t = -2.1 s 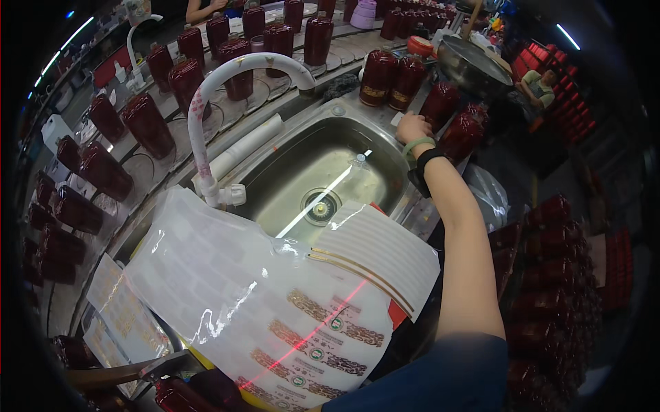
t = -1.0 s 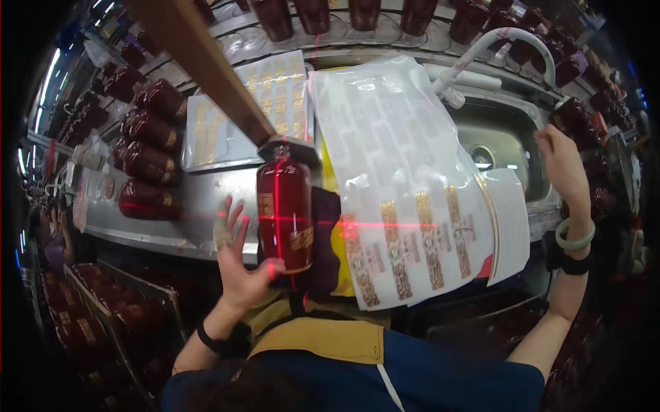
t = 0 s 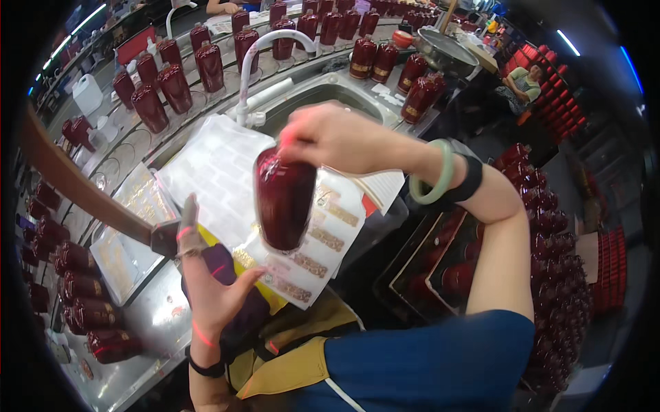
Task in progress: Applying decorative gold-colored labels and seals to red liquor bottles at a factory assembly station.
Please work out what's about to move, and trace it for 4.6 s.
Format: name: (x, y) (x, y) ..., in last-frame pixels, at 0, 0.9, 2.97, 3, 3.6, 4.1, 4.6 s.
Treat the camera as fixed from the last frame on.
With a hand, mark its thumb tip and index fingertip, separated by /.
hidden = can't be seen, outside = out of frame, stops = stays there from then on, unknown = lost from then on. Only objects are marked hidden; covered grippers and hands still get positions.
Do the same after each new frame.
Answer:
red liquor bottle: (285, 198) (401, 80) stops
red liquor bottle: hidden hidden hidden hidden (210, 295) (202, 279) (198, 276)
left hand: (261, 267)/(197, 206) (182, 278)/(164, 264) (83, 338)/(62, 320) (83, 338)/(62, 320) (173, 270)/(192, 264) (162, 259)/(180, 255) (167, 286)/(169, 274)
right hand: (285, 155)/(289, 152) (408, 62)/(412, 60) (126, 287)/(115, 276) (124, 298)/(112, 282) (246, 336)/(214, 269) (231, 317)/(202, 253) (304, 161)/(306, 154)

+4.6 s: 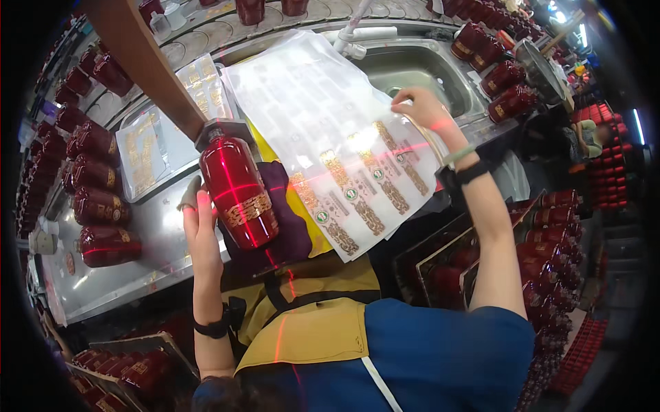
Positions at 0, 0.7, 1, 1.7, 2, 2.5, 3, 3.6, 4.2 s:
thin gold decal strip: (423, 134) (431, 88) (387, 118) (305, 207) (261, 241) (265, 238) (267, 238) (265, 240) (274, 234)
dark flat scraper card: hidden hidden hidden (336, 212) (301, 232) (308, 229) (307, 228) (306, 231) (321, 216)
left hand: (199, 193)/(203, 180) (271, 250)/(205, 202) (261, 233)/(214, 197) (256, 238)/(236, 216) (264, 246)/(223, 212) (251, 240)/(221, 210) (253, 242)/(223, 210) (259, 248)/(244, 239) (248, 243)/(241, 233)
right hand: (391, 112)/(394, 106) (424, 71)/(422, 74) (388, 116)/(391, 114) (304, 214)/(311, 212) (268, 234)/(278, 233) (277, 232)/(287, 231) (276, 231)/(287, 231) (273, 232)/(287, 232) (292, 228)/(302, 222)

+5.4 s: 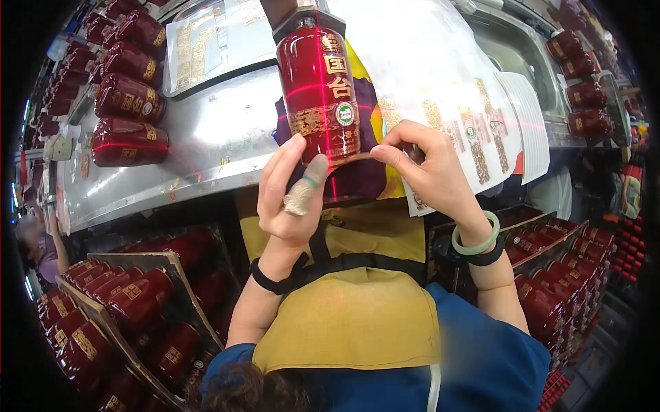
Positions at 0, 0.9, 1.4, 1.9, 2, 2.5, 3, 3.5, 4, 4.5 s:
dark flat scraper card: (415, 153) (429, 156) (423, 155) (428, 163) (429, 164) (419, 154) (413, 155) (408, 156) stops
left hand: (323, 159)/(319, 152) (310, 164)/(305, 156) (320, 158)/(312, 152) (311, 163)/(300, 148) (312, 164)/(296, 147) (333, 162)/(323, 148) (322, 161)/(311, 146) (309, 162)/(300, 146) (320, 157)/(316, 146) (332, 159)/(327, 147)
right hand: (373, 153)/(385, 152) (390, 155)/(398, 154) (386, 155)/(395, 155) (388, 162)/(397, 161) (388, 163)/(398, 162) (380, 152)/(390, 150) (375, 154)/(385, 153) (369, 156)/(378, 153) stops

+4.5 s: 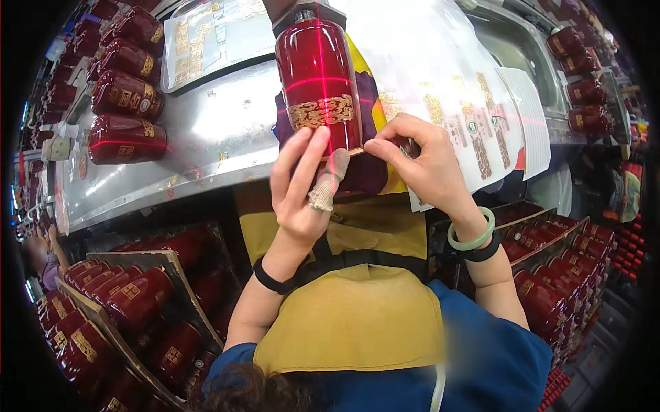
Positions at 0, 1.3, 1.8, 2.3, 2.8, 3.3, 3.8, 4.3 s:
thin gold decal strip: (354, 151) (346, 154) (339, 156) (334, 157) (340, 156) (343, 155) (336, 155) (335, 156)
dark flat scraper card: (409, 147) (406, 149) (404, 150) (400, 150) (398, 149) (412, 139) (389, 143) (389, 143)
left hand: (333, 154)/(328, 141) (323, 152)/(310, 137) (313, 157)/(306, 142) (313, 154)/(304, 139) (321, 157)/(317, 146) (315, 154)/(316, 146) (311, 156)/(302, 139) (310, 157)/(300, 138)
right hand: (370, 147)/(381, 146) (366, 149)/(375, 147) (362, 149)/(373, 146) (359, 153)/(370, 149) (359, 151)/(368, 148) (371, 138)/(381, 137) (347, 146)/(359, 143) (347, 147)/(356, 144)

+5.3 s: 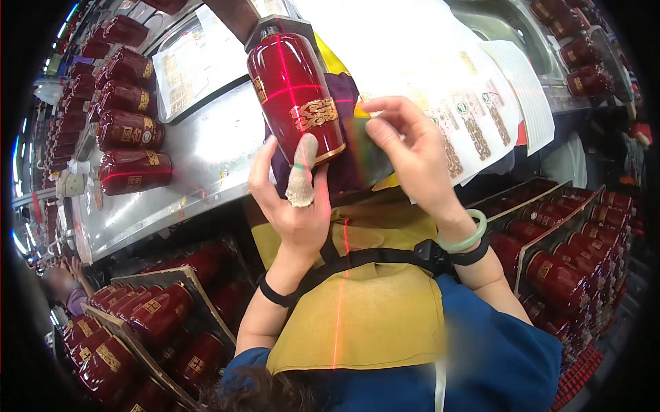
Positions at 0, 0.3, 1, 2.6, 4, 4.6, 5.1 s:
red liquor bottle: (296, 98) (294, 99) (289, 91) (298, 97) (490, 71) (565, 27) hidden
thin gold decal strip: (329, 154) (311, 162) (325, 156) (321, 159) hidden hidden hidden
dark flat scraper card: (369, 150) (350, 165) (350, 164) (383, 133) hidden hidden hidden
left hand: (314, 167)/(302, 137) (305, 160)/(275, 126) (311, 153)/(313, 119) (292, 159)/(267, 121) (484, 116)/(470, 37) (301, 89)/(303, 55) (249, 93)/(248, 69)
right hand: (370, 121)/(361, 114) (346, 139)/(347, 134) (349, 137)/(349, 132) (343, 142)/(345, 127) (523, 45)/(521, 43) (573, 19)/(575, 22) (574, 22)/(582, 28)

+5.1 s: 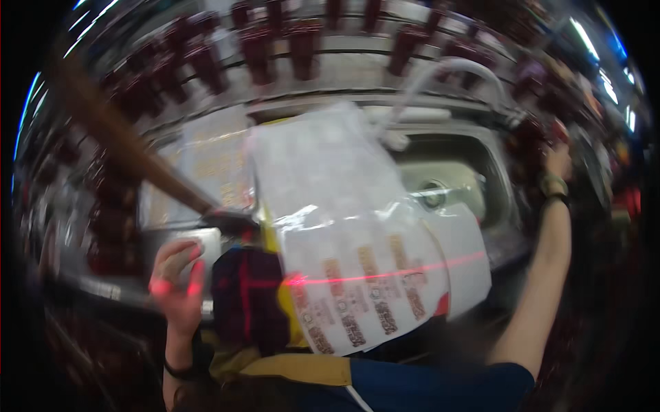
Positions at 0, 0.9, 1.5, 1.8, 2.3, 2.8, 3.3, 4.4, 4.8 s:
red liquor bottle: hidden hidden hidden hidden hidden (178, 345) (237, 294) (233, 273) (237, 269)
thin gold decal strip: hidden hidden hidden hidden hidden hidden hidden (446, 223) (428, 227)
left hand: (198, 266)/(197, 251) (88, 164)/(84, 155) (266, 277)/(261, 242) (298, 326)/(305, 299) (183, 249)/(178, 219) (118, 286)/(120, 274) (219, 315)/(184, 248) (238, 309)/(208, 271) (252, 314)/(208, 270)
right hand: (546, 145)/(556, 147) (495, 103)/(507, 61) unknown

